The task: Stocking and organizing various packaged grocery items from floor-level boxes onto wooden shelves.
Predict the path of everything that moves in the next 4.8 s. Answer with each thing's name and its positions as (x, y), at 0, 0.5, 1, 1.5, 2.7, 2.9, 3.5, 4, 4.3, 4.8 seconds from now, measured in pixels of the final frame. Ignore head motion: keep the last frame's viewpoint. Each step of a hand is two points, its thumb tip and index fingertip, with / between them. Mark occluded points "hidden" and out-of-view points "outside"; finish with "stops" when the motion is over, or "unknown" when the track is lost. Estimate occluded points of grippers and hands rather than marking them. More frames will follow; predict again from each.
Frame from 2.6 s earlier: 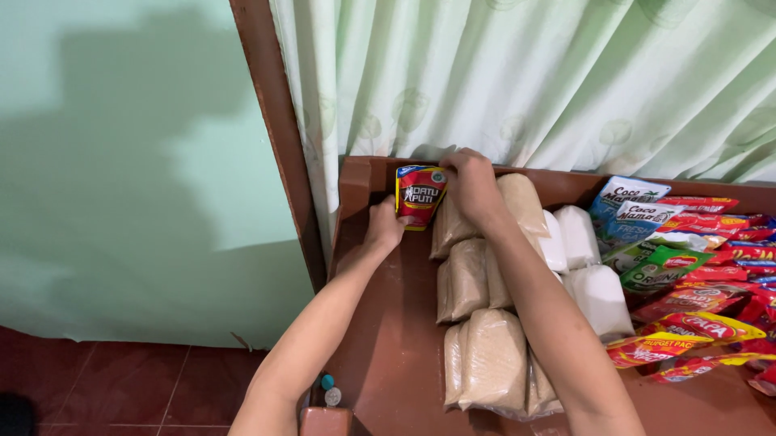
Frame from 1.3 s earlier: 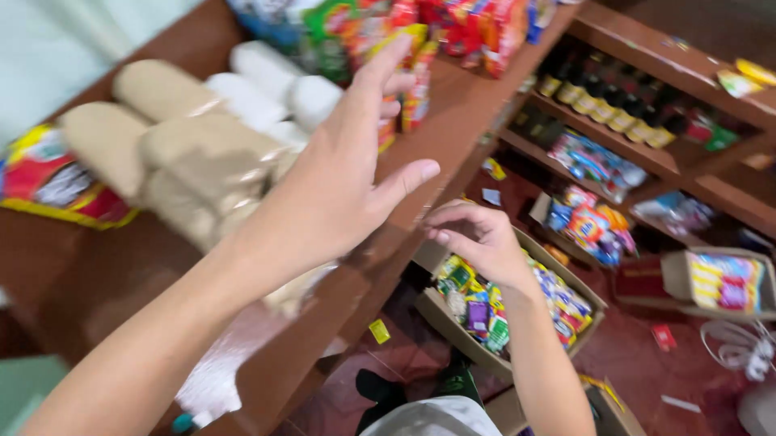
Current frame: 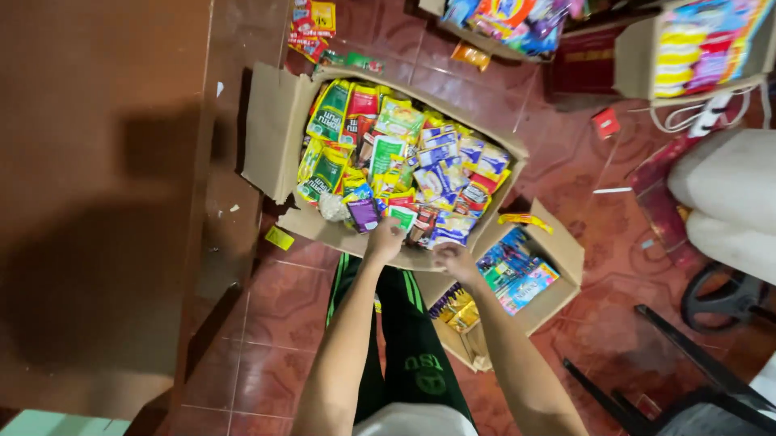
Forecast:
green Datu Puti pouch: (324, 173) (324, 173) (324, 173) (324, 173) (340, 174) (345, 184) (342, 207) (374, 232) (366, 243) (343, 297)
blue and white sachet strip: (441, 180) (441, 180) (420, 186) (404, 210) (440, 209) stops
left hand: (403, 229)/(398, 221) (384, 209)/(380, 202) (388, 210)/(384, 201) (391, 208)/(387, 207) (356, 224)/(351, 216) (351, 221)/(350, 218) (295, 193)/(327, 178) (349, 201)/(364, 199) (337, 206)/(362, 204) (326, 263)/(323, 258)
right hand: (441, 257)/(434, 249) (442, 214)/(446, 210) (425, 196)/(430, 184) (407, 219)/(406, 214) (346, 178)/(357, 159) (359, 182)/(360, 179) (364, 237)/(366, 234) (384, 248)/(375, 232) (371, 284)/(359, 268) (366, 355)/(345, 316)

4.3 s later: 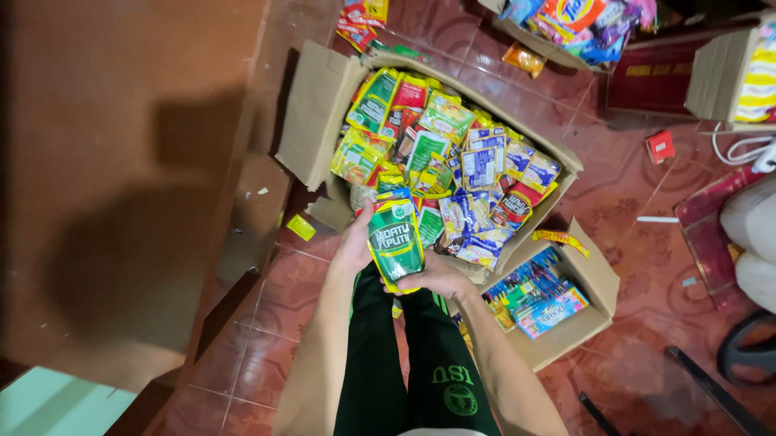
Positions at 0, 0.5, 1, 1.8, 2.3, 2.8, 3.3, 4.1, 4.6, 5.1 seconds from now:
green Datu Puti pouch: (395, 242) (370, 323) outside hidden hidden hidden hidden hidden hidden hidden
left hand: (369, 200)/(395, 200) (362, 257)/(358, 250) unknown
right hand: (399, 286)/(385, 267) (391, 363)/(371, 317) outside/(341, 342) unknown

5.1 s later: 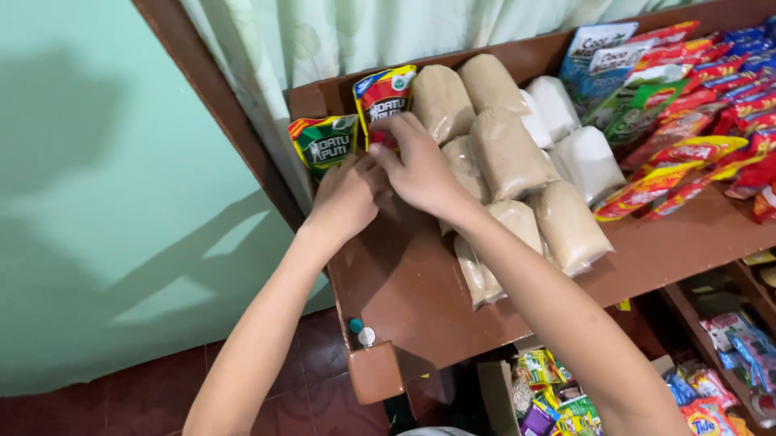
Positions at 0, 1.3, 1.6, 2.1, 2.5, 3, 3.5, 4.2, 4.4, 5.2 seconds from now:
red Datu Puti pouch: hidden (590, 381) (590, 381) (590, 381) (597, 391) (575, 398) (575, 399) (660, 398) (662, 393) (728, 370)
left hand: (382, 195)/(385, 179) outside outside (543, 435)/(544, 429) (567, 413)/(559, 397) (559, 412)/(549, 393) (572, 375)/(578, 382) (670, 415)/(668, 399) (683, 426)/(678, 400) (733, 431)/(730, 376)
right hand: (374, 147)/(373, 129) outside outside (573, 434)/(571, 434) (604, 396)/(612, 386) (599, 403)/(605, 402) (595, 426)/(598, 433) (674, 435)/(669, 432) outside outside

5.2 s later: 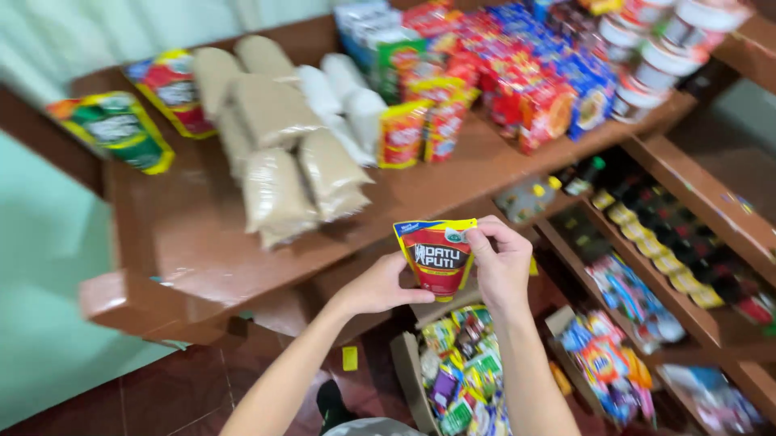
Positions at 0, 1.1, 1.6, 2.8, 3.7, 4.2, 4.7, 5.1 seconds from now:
red Datu Puti pouch: (436, 257) (192, 155) (181, 121) (192, 110) stops
left hand: (433, 301)/(439, 261) (173, 158)/(182, 155) (202, 184)/(201, 156) (224, 164)/(218, 138) (228, 166)/(221, 139) (227, 168)/(220, 141) (229, 170)/(220, 141) (229, 174)/(220, 143)
right hand: (471, 231)/(467, 234) (181, 118)/(176, 112) (179, 91)/(173, 85) (181, 78)/(177, 75) (196, 89)/(186, 70) (194, 79)/(181, 56) (194, 79)/(196, 70) (198, 76)/(200, 70)

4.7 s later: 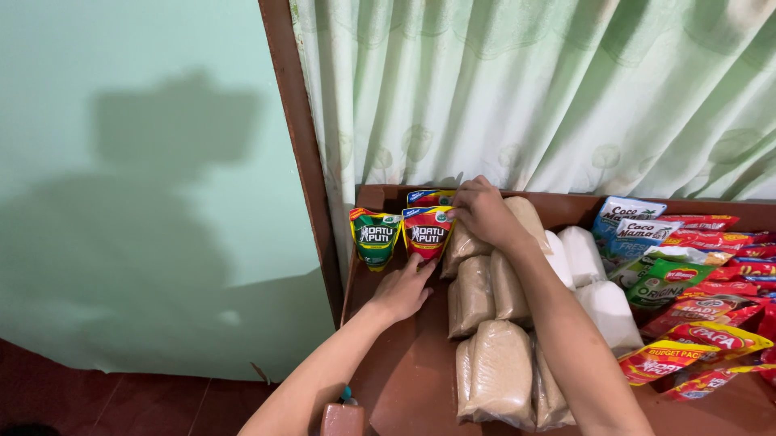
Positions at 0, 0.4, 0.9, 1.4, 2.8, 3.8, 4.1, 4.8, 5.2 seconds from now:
red Datu Puti pouch: (427, 233) (428, 233) (445, 239) stops
left hand: (429, 294)/(433, 263) (427, 296)/(432, 264) (437, 272)/(427, 274) (645, 297)/(629, 285) outside outside outside outside outside
right hand: (450, 214)/(454, 207) (453, 212)/(456, 207) (502, 225)/(501, 210) outside outside outside outside outside outside

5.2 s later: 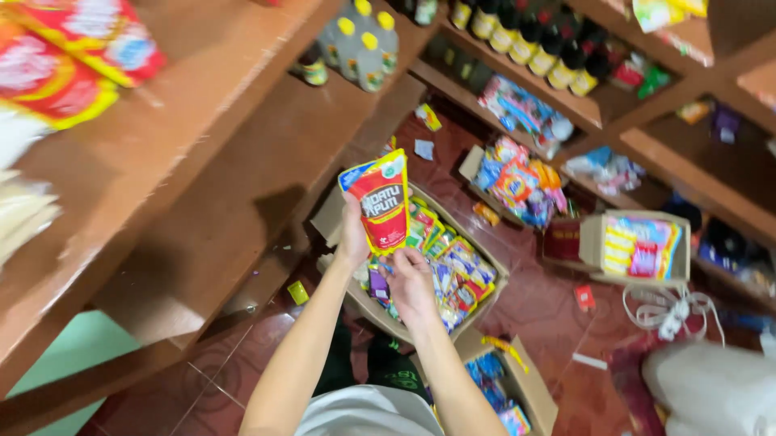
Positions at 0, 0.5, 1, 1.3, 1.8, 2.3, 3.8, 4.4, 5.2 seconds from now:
red Datu Puti pouch: (381, 203) (223, 218) outside outside outside outside outside outside outside
left hand: (343, 193)/(392, 182) (134, 244)/(235, 184) outside outside outside outside outside outside outside
right hand: (400, 253)/(398, 250) (300, 238)/(291, 235) outside outside outside outside outside outside outside

